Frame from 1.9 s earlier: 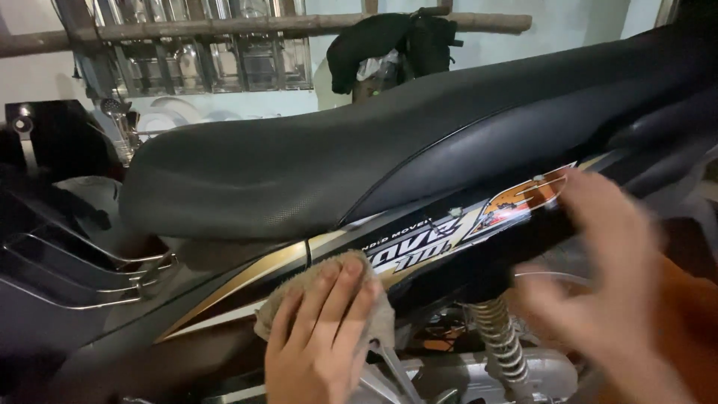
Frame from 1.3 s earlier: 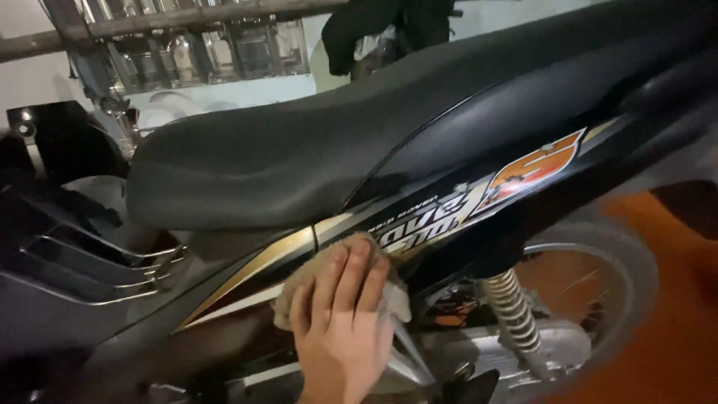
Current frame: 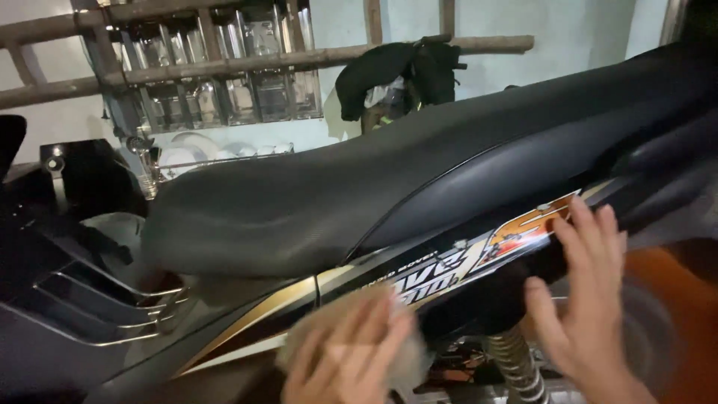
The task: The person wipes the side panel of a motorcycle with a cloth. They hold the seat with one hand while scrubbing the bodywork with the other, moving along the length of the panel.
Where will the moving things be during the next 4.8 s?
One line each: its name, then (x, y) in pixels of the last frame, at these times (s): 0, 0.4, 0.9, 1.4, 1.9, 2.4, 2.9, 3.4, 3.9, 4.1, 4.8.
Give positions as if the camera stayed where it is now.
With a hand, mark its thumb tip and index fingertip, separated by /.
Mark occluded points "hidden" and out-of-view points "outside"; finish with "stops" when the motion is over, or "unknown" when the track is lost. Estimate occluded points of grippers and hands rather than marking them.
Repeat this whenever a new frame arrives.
beige cleaning cloth: (351, 337) (406, 313) (252, 352) (287, 330) (214, 339) (226, 351) (261, 362) (199, 354) (240, 347) (252, 342) (203, 360)
left hand: (386, 357)/(418, 307) (435, 321)/(447, 284) (280, 359)/(244, 316) (292, 336)/(294, 332) (236, 345)/(214, 306) (275, 376)/(202, 318) (297, 366)/(273, 321) (210, 356)/(188, 332) (286, 358)/(241, 310) (264, 330)/(258, 300) (229, 335)/(225, 347)
right hand: (536, 282)/(557, 223) (517, 293)/(545, 232) (438, 309)/(450, 252) (364, 350)/(384, 286) (447, 308)/(474, 247) (451, 309)/(476, 249) (446, 311)/(472, 251) (447, 309)/(474, 249) (452, 309)/(475, 252) (448, 311)/(472, 251) (407, 354)/(445, 256)

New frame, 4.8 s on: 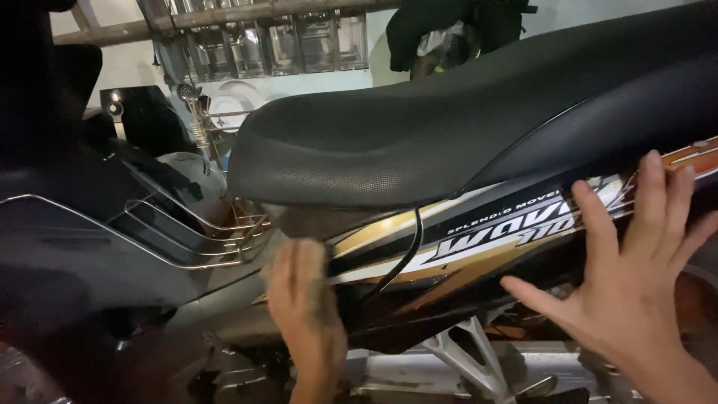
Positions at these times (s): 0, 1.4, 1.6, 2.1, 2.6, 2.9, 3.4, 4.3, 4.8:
beige cleaning cloth: (303, 275) (281, 283) (361, 271) (360, 271) (349, 281) (338, 271) (376, 277) (362, 269) (356, 274)
left hand: (327, 253)/(321, 266) (304, 275)/(285, 255) (377, 255)/(353, 228) (390, 274)/(336, 230) (374, 271)/(360, 244) (351, 261)/(329, 244) (387, 248)/(380, 239) (401, 268)/(367, 227) (369, 276)/(362, 246)
right hand: (508, 287)/(572, 184) (515, 312)/(547, 202) (512, 309)/(547, 202) (515, 307)/(546, 205) (506, 310)/(549, 198) (500, 312)/(547, 198) (503, 313)/(549, 200) (502, 311)/(546, 197) (499, 310)/(545, 194)

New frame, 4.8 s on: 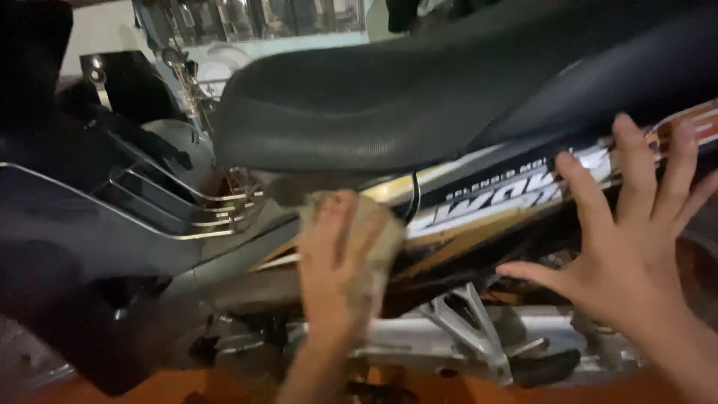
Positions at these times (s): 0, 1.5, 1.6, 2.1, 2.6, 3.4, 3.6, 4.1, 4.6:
beige cleaning cloth: (355, 244) (257, 273) (305, 256) (340, 243) (348, 242) (327, 241) (293, 258) (277, 259) (269, 268)
left hand: (368, 246)/(360, 214) (278, 258)/(260, 244) (308, 240)/(312, 228) (345, 225)/(329, 205) (356, 208)/(329, 195) (336, 202)/(317, 206) (306, 224)/(320, 227) (293, 241)/(276, 225) (287, 260)/(263, 249)

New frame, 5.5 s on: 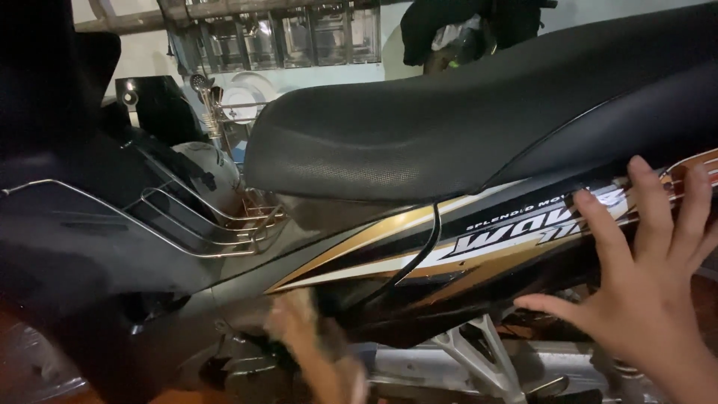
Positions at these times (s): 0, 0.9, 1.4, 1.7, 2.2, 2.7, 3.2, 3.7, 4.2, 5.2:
beige cleaning cloth: (303, 321) (333, 329) (300, 323) (344, 302) (358, 285) (352, 278) (365, 272) (389, 274) (395, 264) (316, 271)
left hand: (347, 328)/(306, 294) (368, 346)/(361, 309) (326, 339)/(306, 294) (375, 310)/(334, 264) (384, 274)/(368, 251) (352, 282)/(359, 249) (389, 262)/(380, 242) (416, 273)/(411, 241) (424, 284)/(423, 221) (333, 249)/(326, 267)

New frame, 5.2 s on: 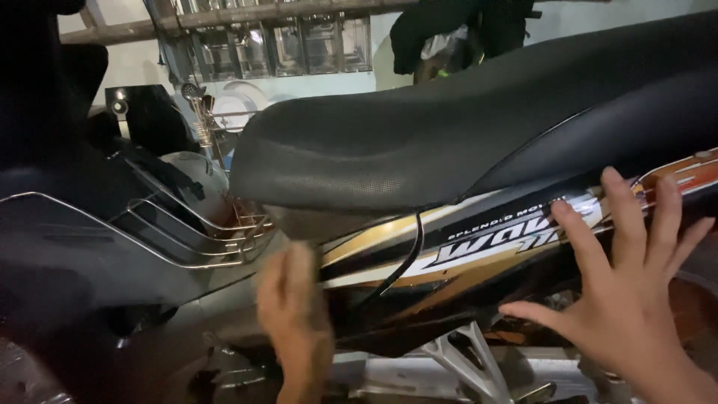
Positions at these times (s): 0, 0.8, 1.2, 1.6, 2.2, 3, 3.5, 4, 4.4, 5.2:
beige cleaning cloth: (297, 283) (332, 279) (378, 273) (338, 272) (353, 273) (347, 273) (371, 271) (365, 272) (377, 274) (263, 301)
left hand: (314, 260)/(307, 278) (352, 265)/(356, 249) (419, 275)/(404, 236) (345, 258)/(325, 249) (375, 278)/(368, 241) (361, 268)/(345, 244) (383, 264)/(384, 270) (408, 265)/(383, 237) (382, 263)/(383, 254) (286, 288)/(257, 278)

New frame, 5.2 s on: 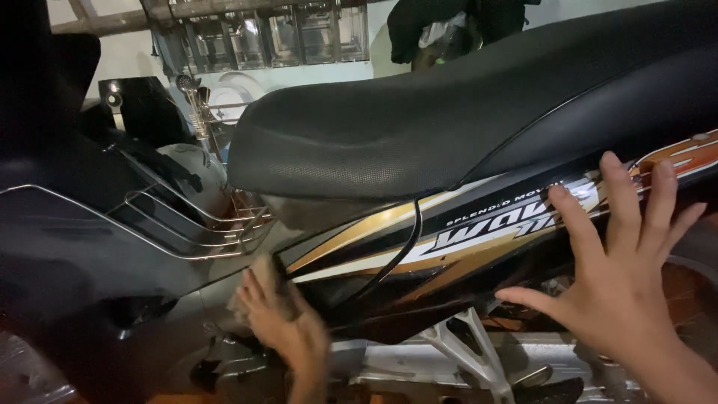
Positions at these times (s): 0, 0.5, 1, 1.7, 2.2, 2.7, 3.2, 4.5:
beige cleaning cloth: (265, 288) (267, 295) (283, 306) (357, 276) (374, 265) (357, 259) (340, 264) (330, 268)
left hand: (287, 275)/(258, 266) (297, 284)/(266, 281) (321, 307)/(281, 290) (389, 267)/(373, 244) (409, 262)/(398, 231) (389, 261)/(375, 221) (351, 286)/(348, 240) (349, 255)/(349, 230)

